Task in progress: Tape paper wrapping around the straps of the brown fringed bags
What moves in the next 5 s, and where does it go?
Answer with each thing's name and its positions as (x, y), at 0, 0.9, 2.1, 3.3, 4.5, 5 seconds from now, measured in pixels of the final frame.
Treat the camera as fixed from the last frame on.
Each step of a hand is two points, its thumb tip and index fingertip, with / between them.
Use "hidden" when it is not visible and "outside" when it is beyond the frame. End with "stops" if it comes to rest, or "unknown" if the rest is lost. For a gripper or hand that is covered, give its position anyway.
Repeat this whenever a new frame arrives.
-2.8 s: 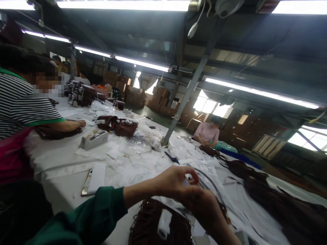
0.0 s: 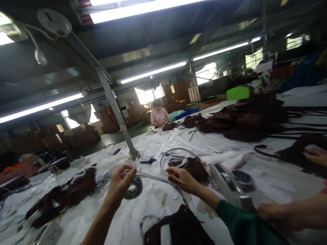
brown fringed bag: (176, 230) (176, 230) (176, 230) (176, 230) outside outside
coiled wrapped bag strap: (133, 186) (127, 196) (150, 188) (169, 217) outside outside
left hand: (135, 169)/(132, 171) (125, 175)/(125, 175) (143, 171)/(144, 174) unknown
right hand: (167, 177)/(165, 172) (142, 183)/(148, 179) (149, 187)/(153, 188) (176, 208)/(176, 211) outside/(191, 243) outside

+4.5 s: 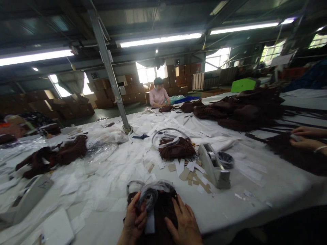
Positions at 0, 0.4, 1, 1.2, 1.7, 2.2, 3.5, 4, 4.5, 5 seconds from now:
brown fringed bag: (159, 218) (156, 241) (152, 243) outside stops
coiled wrapped bag strap: (148, 197) (146, 214) (146, 214) (146, 214) (148, 197) (158, 215) (161, 211) stops
left hand: (140, 192)/(141, 207) (140, 208)/(141, 226) unknown
right hand: (168, 218)/(172, 198) (168, 223)/(171, 205) (167, 201)/(166, 192) (151, 201)/(150, 194) (149, 193)/(156, 190) (161, 205)/(163, 205) (194, 195)/(191, 191) (195, 190)/(194, 189) unknown

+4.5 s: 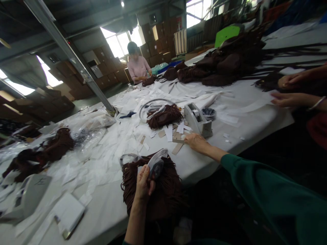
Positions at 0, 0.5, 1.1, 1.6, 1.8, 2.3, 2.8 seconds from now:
small white and tan paper strip: (178, 135) (179, 132) (166, 168) (150, 164) (147, 164) stops
left hand: (148, 167)/(151, 173) (148, 167)/(151, 172) (144, 161)/(148, 167) (153, 169)/(151, 164) (151, 169)/(144, 159) (152, 169)/(154, 171) (153, 170)/(155, 175)

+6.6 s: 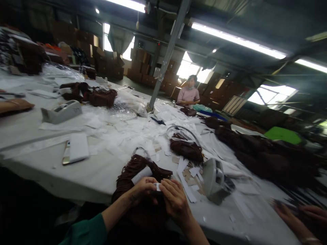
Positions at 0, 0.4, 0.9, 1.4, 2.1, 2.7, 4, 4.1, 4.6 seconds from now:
coiled wrapped bag strap: (159, 187) (166, 192) (167, 191) (168, 191) (166, 193) (164, 194) (167, 193) stops
small white and tan paper strip: (158, 186) (160, 192) (161, 192) (161, 192) (160, 195) (160, 197) (169, 197) (170, 194) (165, 192)
left hand: (157, 187)/(158, 186) (160, 192)/(158, 192) (161, 192)/(159, 192) (161, 193)/(159, 192) (161, 195)/(159, 193) (161, 195)/(158, 192) (168, 199)/(166, 198) (171, 198)/(167, 197) (163, 184)/(160, 192)
right hand: (167, 192)/(158, 185) (209, 187)/(207, 180) (226, 183)/(224, 187) unknown

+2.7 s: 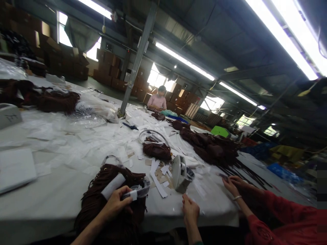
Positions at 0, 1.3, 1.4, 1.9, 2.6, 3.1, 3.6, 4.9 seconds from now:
brown fringed bag: (112, 203) (112, 203) (112, 203) (112, 203) (115, 195) (117, 191) (118, 185) (127, 191)
coiled wrapped bag strap: (138, 192) (140, 189) (142, 187) (141, 188) (135, 183) (135, 176) (138, 176) hidden
small white and tan paper strip: (134, 195) (142, 192) (143, 189) (138, 189) (136, 174) (137, 169) (141, 169) hidden
left hand: (135, 194)/(133, 192) (142, 195)/(140, 195) (144, 193)/(141, 193) (136, 183)/(134, 191) (134, 168)/(134, 172) (128, 147)/(127, 147) (118, 125)/(118, 135) (130, 160)/(124, 167)
right hand: (185, 184)/(182, 192) (142, 191)/(143, 206) (142, 189)/(145, 204) (140, 191)/(137, 202) (134, 192)/(144, 177) (136, 185)/(144, 172) (137, 183)/(147, 172) (143, 157)/(140, 153)

